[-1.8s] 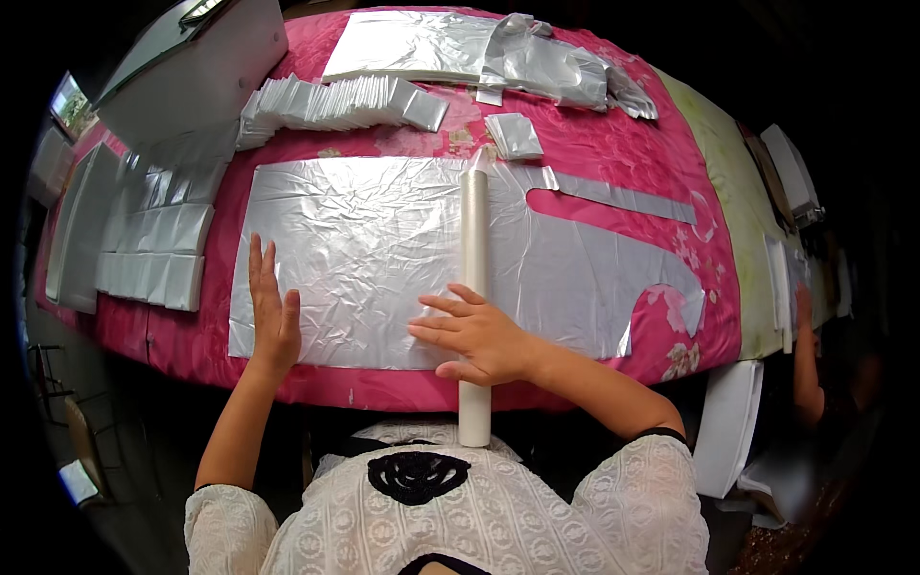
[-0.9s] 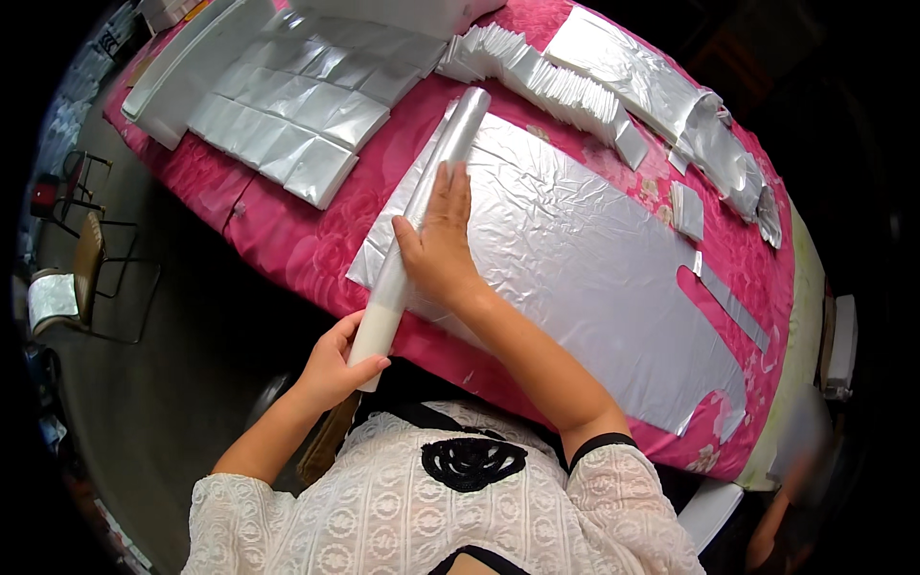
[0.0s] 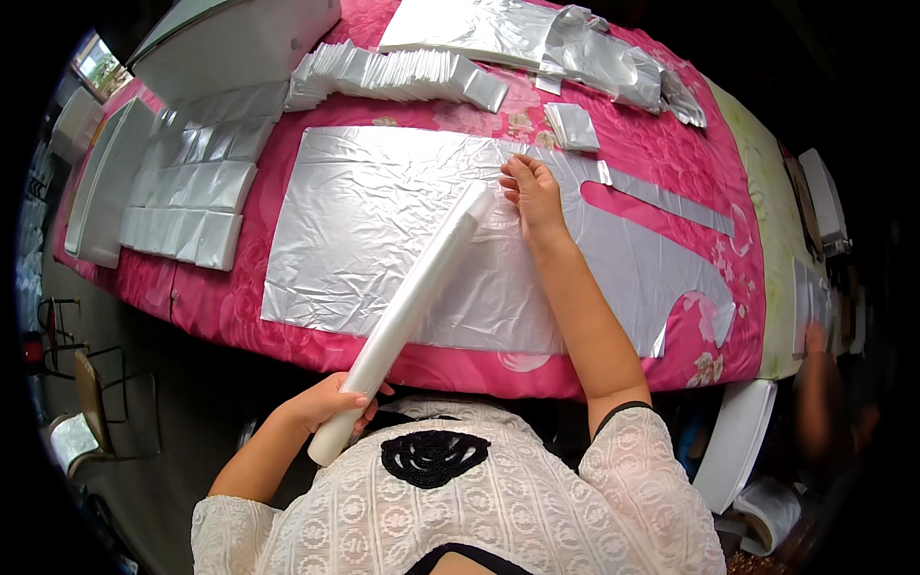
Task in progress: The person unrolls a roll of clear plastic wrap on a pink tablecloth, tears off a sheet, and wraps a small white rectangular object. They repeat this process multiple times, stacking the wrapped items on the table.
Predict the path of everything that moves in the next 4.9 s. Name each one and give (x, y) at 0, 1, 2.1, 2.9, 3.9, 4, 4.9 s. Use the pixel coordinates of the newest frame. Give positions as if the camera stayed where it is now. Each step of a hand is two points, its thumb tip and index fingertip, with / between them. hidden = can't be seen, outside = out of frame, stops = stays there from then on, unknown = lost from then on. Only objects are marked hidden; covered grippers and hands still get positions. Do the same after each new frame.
white plastic tube: (398, 323) (389, 391) (479, 304) (484, 219) (486, 174) stops
translucent plastic bag: (428, 273) (543, 246) (473, 258) (470, 276) (470, 295) (472, 288) (469, 249)
left hand: (368, 403)/(388, 395) (325, 440)/(340, 421) (476, 409)/(481, 348) (462, 382)/(486, 347) (438, 328)/(463, 291) (445, 316)/(461, 275) (451, 300)/(460, 274)
right hand: (511, 158)/(508, 159) (615, 180)/(614, 184) (489, 330)/(479, 287) (495, 234)/(484, 201) (496, 309)/(483, 294) (493, 297)/(487, 288) (486, 282)/(475, 242)

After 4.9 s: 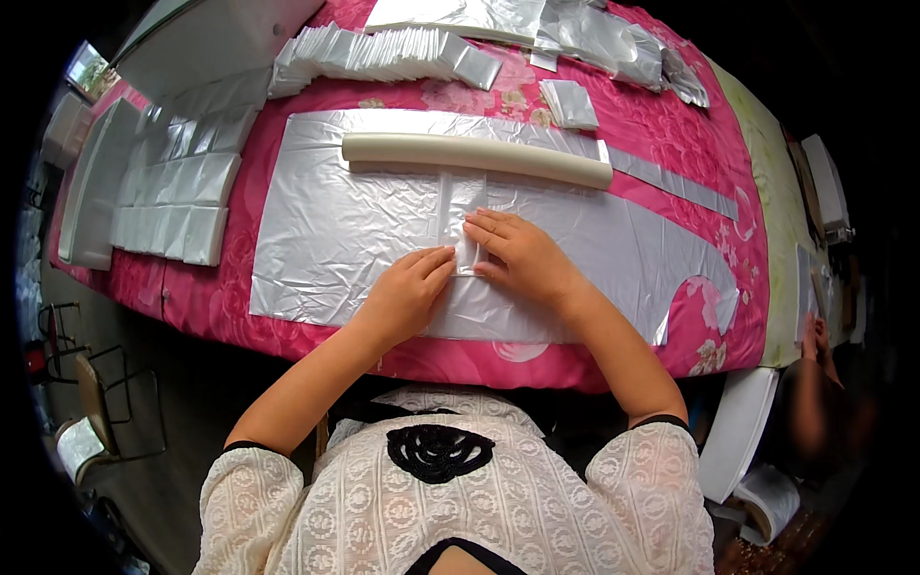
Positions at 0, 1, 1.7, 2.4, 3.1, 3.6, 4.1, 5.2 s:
translucent plastic bag: (463, 234) (460, 249) (472, 242) (371, 340) (572, 103) (562, 108) hidden hidden
small stack of folded plastic bags: (569, 103) (569, 103) (569, 103) (569, 103) (569, 103) (562, 108) (429, 209) (412, 237)
left hand: (445, 287)/(453, 261) (441, 272)/(427, 224) (496, 306)/(468, 223) (352, 379)/(361, 376) (383, 355)/(382, 319) (384, 349)/(383, 309) (452, 256)/(405, 190) (429, 256)/(389, 204)
right hand: (481, 268)/(469, 227) (484, 258)/(488, 268) (482, 270)/(500, 271) (343, 357)/(349, 298) (581, 107)/(588, 108) (560, 120)/(577, 122) (446, 242)/(456, 194) (458, 259)/(454, 236)

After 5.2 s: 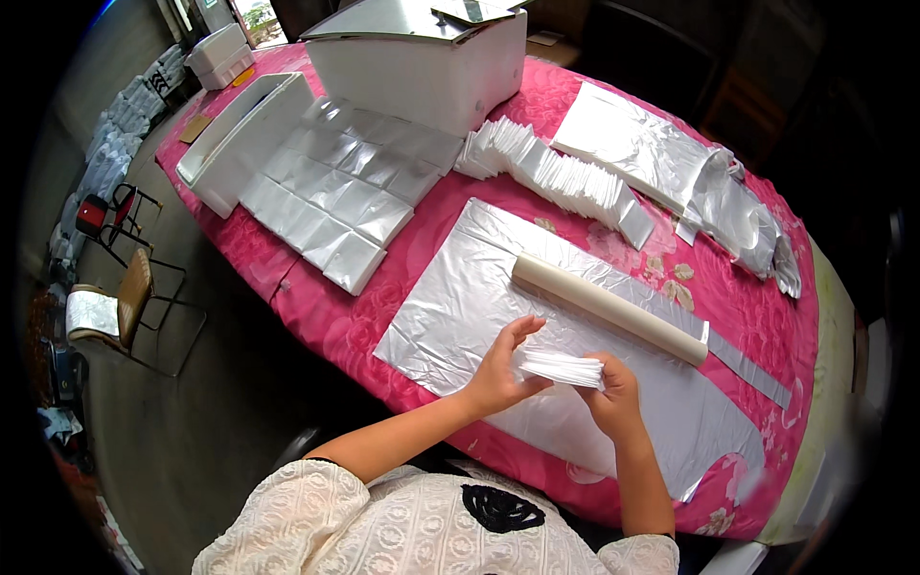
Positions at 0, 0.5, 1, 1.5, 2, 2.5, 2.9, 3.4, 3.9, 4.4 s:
small stack of folded plastic bags: (561, 369) (554, 375) (333, 128) (334, 123) (328, 125) (340, 117) (343, 114) (357, 104) stops
small stack of folded plastic bags: hidden hidden hidden hidden hidden hidden hidden (631, 226) (617, 214) (611, 213)
left hand: (551, 378)/(536, 323) (534, 381)/(539, 358) (321, 133)/(325, 138) (332, 127)/(333, 132) (317, 116)/(326, 116) (359, 129)/(350, 118) (360, 124)/(352, 112) (497, 219)/(516, 195) (604, 225)/(603, 196) (599, 228)/(604, 195)
right hand: (571, 387)/(575, 369) (555, 390)/(565, 366) (503, 387)/(505, 362) (506, 383)/(505, 363) (501, 378)/(498, 359) (502, 375)/(499, 359) (497, 378)/(492, 362) (645, 244)/(650, 213) (617, 223)/(622, 180) (614, 222)/(617, 185)

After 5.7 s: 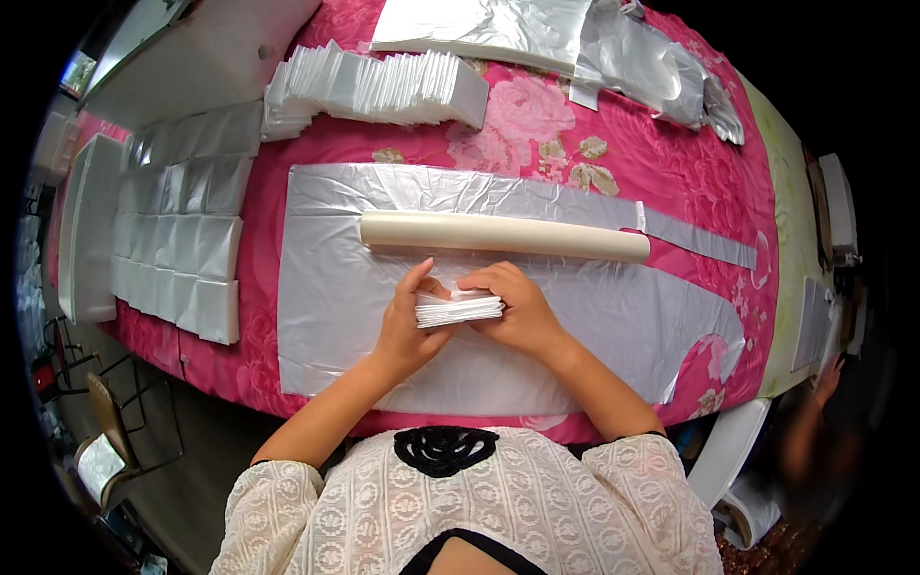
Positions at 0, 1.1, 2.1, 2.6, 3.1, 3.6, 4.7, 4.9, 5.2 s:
small stack of folded plastic bags: (460, 308) (474, 316) (475, 302) (485, 304) (466, 300) (159, 164) (160, 157) (158, 148) (154, 147)
left hand: (457, 324)/(428, 260) (450, 328)/(451, 284) (460, 320)/(432, 254) (476, 328)/(483, 269) (441, 328)/(429, 277) (175, 174)/(180, 178) (150, 152)/(158, 161) (149, 148)/(151, 162) (174, 140)/(146, 140)
right hand: (468, 322)/(466, 289) (476, 109)/(481, 78) (490, 325)/(491, 272) (486, 325)/(496, 259) (475, 323)/(477, 306) (408, 326)/(399, 292) (414, 350)/(402, 325) stops

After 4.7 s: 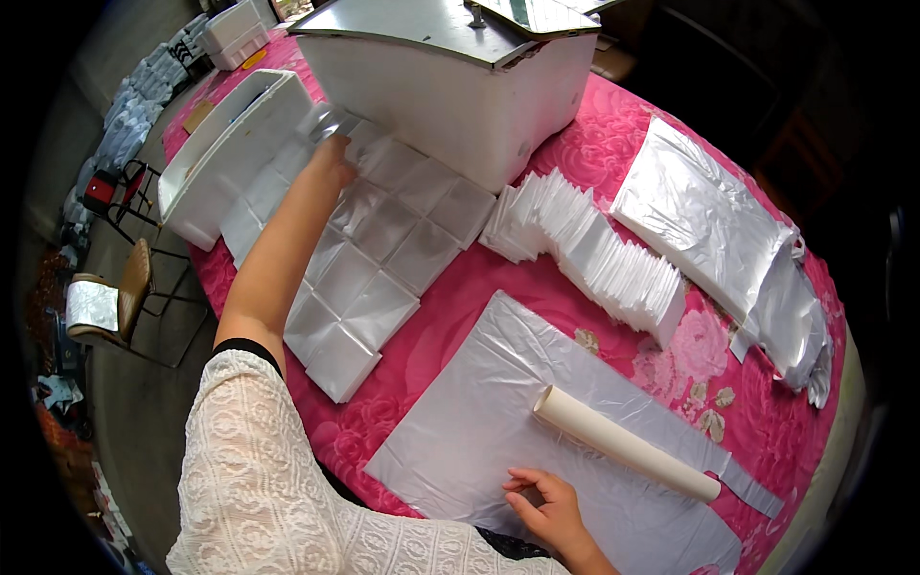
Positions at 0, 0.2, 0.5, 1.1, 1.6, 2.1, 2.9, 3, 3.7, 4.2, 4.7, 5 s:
white plastic tube: (630, 447) (630, 447) (630, 447) (630, 447) (630, 447) (630, 447) (630, 447) (630, 447) (607, 524) (610, 534) (614, 534) (619, 554)
small stack of folded plastic bags: (358, 151) (366, 145) (365, 142) (375, 147) (376, 146) (379, 152) (379, 152) (379, 152) hidden hidden hidden hidden
translucent plastic bag: (553, 453) (553, 453) (553, 453) (553, 453) (553, 453) (553, 453) (553, 453) (553, 453) (553, 453) (588, 439) (613, 450) (602, 471)
left hand: (346, 133)/(346, 145) (351, 131)/(341, 142) (379, 144)/(351, 120) (402, 152)/(370, 128) (402, 150)/(371, 120) (322, 137)/(337, 146) (351, 146)/(350, 147) (370, 187)/(371, 176) (586, 551)/(628, 516) (590, 549)/(634, 525) (598, 553)/(633, 530) (634, 564)/(643, 538)
right hand: (508, 497)/(511, 473) (508, 497)/(512, 473) (509, 494)/(511, 472) (509, 493)/(511, 474) (510, 492)/(511, 473) (509, 492)/(512, 475) (510, 500)/(511, 481) (531, 500)/(537, 478) (582, 554)/(617, 530) (723, 547)/(738, 544) (731, 558)/(733, 558) outside/(644, 574)

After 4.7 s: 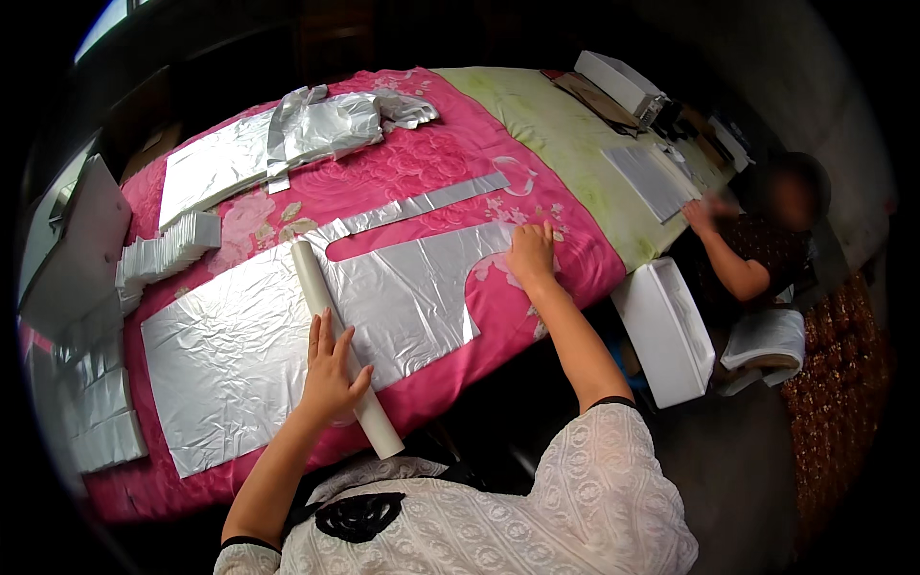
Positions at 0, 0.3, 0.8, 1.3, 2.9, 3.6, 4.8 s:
white plastic tube: (341, 349) (343, 350) (347, 350) (367, 350) (362, 348) (352, 358) (197, 394)
translucent plastic bag: (333, 328) (322, 341) (275, 357) (273, 360) (270, 359) (259, 366) (214, 339)
left hand: (365, 372)/(349, 332) (351, 339)/(350, 324) (228, 390)/(231, 393) (237, 358)/(233, 334) (344, 360)/(319, 322) (245, 451)/(241, 430) (209, 517)/(248, 480)
right hand: (515, 238)/(517, 236) (374, 339)/(380, 332) (377, 435)/(404, 417) (394, 431)/(423, 424) (232, 375)/(234, 324) (347, 389)/(326, 358) (159, 394)/(162, 378)

